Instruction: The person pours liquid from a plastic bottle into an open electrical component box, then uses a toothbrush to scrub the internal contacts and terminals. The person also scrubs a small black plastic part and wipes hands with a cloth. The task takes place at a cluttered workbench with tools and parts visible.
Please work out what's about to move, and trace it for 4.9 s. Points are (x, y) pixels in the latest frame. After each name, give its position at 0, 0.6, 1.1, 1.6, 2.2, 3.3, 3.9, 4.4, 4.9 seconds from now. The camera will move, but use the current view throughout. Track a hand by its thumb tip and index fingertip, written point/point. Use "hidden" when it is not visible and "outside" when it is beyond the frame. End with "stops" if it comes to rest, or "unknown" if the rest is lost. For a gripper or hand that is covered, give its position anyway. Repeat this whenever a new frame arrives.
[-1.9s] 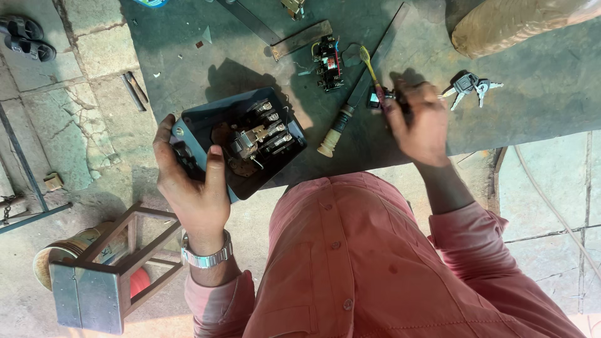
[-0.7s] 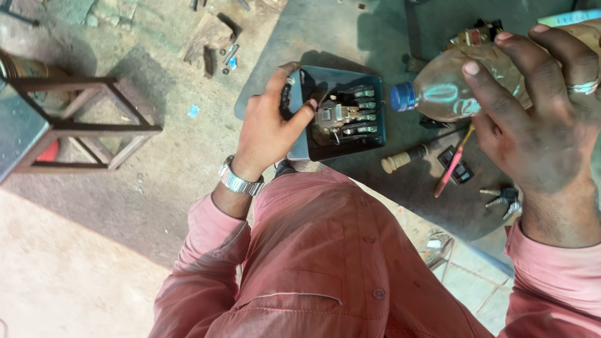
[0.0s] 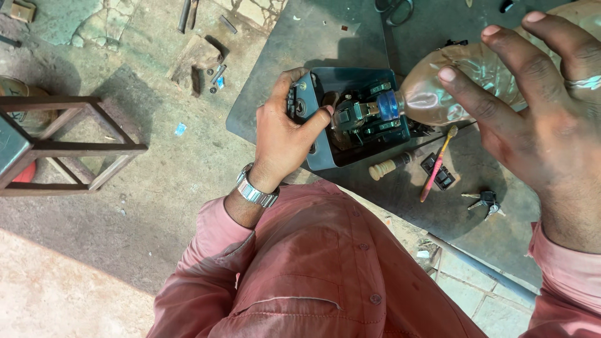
dark blue electrical component box: (352, 117) (374, 117) (378, 115) (382, 117) (384, 120) (385, 118) (398, 134) stops
clear plastic bottle with blue cap: (502, 70) (519, 70) (520, 66) (512, 72) (518, 81) (526, 95) (526, 85) (528, 86) (564, 86)
left hand: (330, 104)/(312, 69) (341, 108)/(326, 71) (343, 110)/(329, 72) (350, 110)/(332, 69) (348, 110)/(332, 73) (342, 113)/(327, 72) (347, 140)/(342, 83) (347, 139)/(342, 83) (338, 133)/(335, 82)
right hand: (491, 90)/(442, 71) (492, 91)/(450, 62) (494, 85)/(451, 66) (492, 91)/(443, 72) (494, 98)/(457, 80) (512, 107)/(464, 90) (512, 98)/(462, 83) (512, 97)/(464, 79) (537, 92)/(583, 38)

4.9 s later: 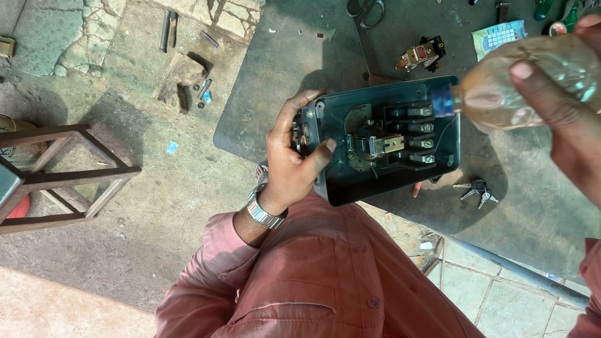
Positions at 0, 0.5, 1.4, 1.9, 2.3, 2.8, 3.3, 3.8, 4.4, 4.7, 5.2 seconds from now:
clear plastic bottle with blue cap: (545, 81) (552, 82) (549, 91) (557, 98) (557, 99) (547, 99) (568, 108) (563, 112) (549, 112) (545, 115) (567, 121)
left hand: (326, 144)/(317, 94) (330, 143)/(320, 97) (331, 145)/(322, 104) (328, 142)/(317, 102) (328, 142)/(318, 102) (329, 143)/(318, 104) (329, 139)/(317, 103) (330, 140)/(317, 103) (329, 142)/(315, 104) (330, 140)/(316, 103) (326, 135)/(319, 107)
right hand: (519, 89)/(559, 32) (519, 92)/(547, 29) (531, 118)/(493, 84) (537, 122)/(496, 95) (538, 123)/(504, 97) (535, 121)/(496, 98) (547, 135)/(515, 105) (528, 138)/(509, 107) (497, 125)/(544, 74) (500, 140)/(521, 91) (529, 152)/(518, 116)

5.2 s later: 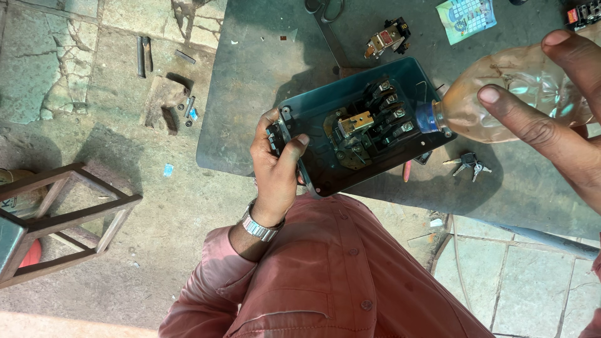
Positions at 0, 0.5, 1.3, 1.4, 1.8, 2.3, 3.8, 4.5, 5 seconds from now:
dark blue electrical component box: (362, 126) (361, 124) (357, 127) (356, 129) (351, 129) (350, 127) (344, 136) (343, 131) (343, 131)
clear plastic bottle with blue cap: (535, 92) (537, 95) (524, 97) (522, 99) (509, 104) (504, 107) (549, 108) (544, 110) (541, 109)
left hand: (300, 139)/(288, 111) (300, 141)/(289, 113) (302, 141)/(286, 109) (304, 141)/(285, 107) (306, 141)/(283, 104) (305, 139)/(284, 104) (280, 140)/(284, 111) stops
right hand: (501, 129)/(485, 93) (497, 130)/(487, 89) (477, 115)/(523, 61) (470, 117)/(523, 65) (498, 139)/(453, 114) (504, 133)/(451, 108) (545, 122)/(462, 122) (526, 127)/(461, 124) (526, 125)/(456, 119)

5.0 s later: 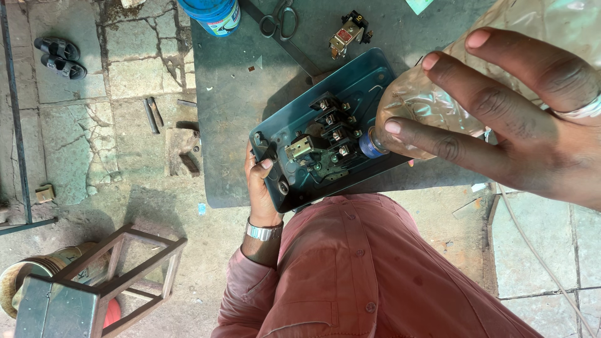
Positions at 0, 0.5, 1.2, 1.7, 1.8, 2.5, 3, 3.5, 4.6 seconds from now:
dark blue electrical component box: (329, 133) (330, 135) (340, 140) (343, 147) (344, 145) (348, 152) (350, 154) (352, 158) (357, 164)
clear plastic bottle with blue cap: (482, 78) (479, 79) (475, 69) (461, 58) (462, 59) (466, 49) (465, 54) (453, 56) (463, 55)
left hand: (268, 163)/(267, 131) (269, 163)/(268, 131) (271, 164)/(272, 134) (273, 166)/(274, 136) (273, 165)/(273, 136) (275, 169)/(276, 135) (277, 169)/(277, 132) (279, 167)/(282, 131) (287, 178)/(281, 135)
right hand: (479, 94)/(395, 114) (476, 99)/(393, 115) (481, 98)/(393, 107) (475, 61)/(383, 85) (479, 52)/(386, 83) (476, 49)/(406, 61) (463, 69)/(398, 80) (432, 76)/(389, 60) (480, 63)/(395, 91)

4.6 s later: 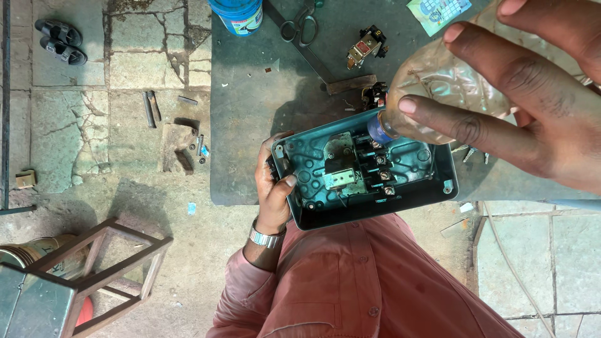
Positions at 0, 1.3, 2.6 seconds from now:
dark blue electrical component box: (362, 169) (290, 158) (301, 125)
clear plastic bottle with blue cap: (484, 68) (526, 93) hidden
pink and yellow toothbrush: hidden (406, 136) (345, 151)
left hand: (293, 179)/(288, 137) (266, 163)/(246, 139) (306, 128)/(304, 71)
right hand: (497, 76)/(415, 98) (521, 100)/(574, 90) (369, 168)/(358, 154)

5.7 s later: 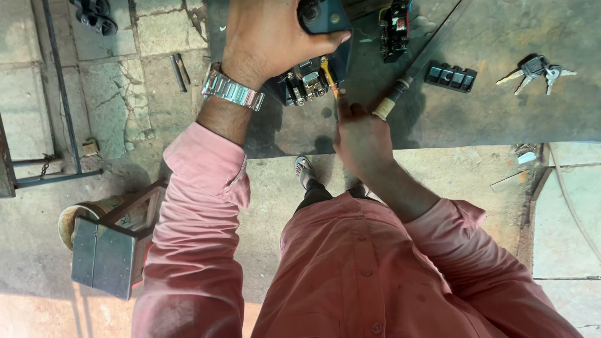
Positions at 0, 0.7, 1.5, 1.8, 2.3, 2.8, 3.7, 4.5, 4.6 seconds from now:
dark blue electrical component box: (312, 61) (312, 66) (312, 72) (316, 66) (319, 65) (318, 60) (302, 69) (297, 69) (297, 70)
pink and yellow toothbrush: (334, 88) (333, 92) (333, 99) (334, 101) (337, 106) (332, 103) (327, 115) (321, 117) (319, 112)
right hand: (343, 138)/(345, 102) (344, 133)/(342, 103) (345, 116)/(334, 110) (341, 126)/(332, 109) (342, 123)/(338, 100) (341, 129)/(336, 108) (331, 142)/(328, 107) (329, 144)/(322, 110) (327, 139)/(322, 111)

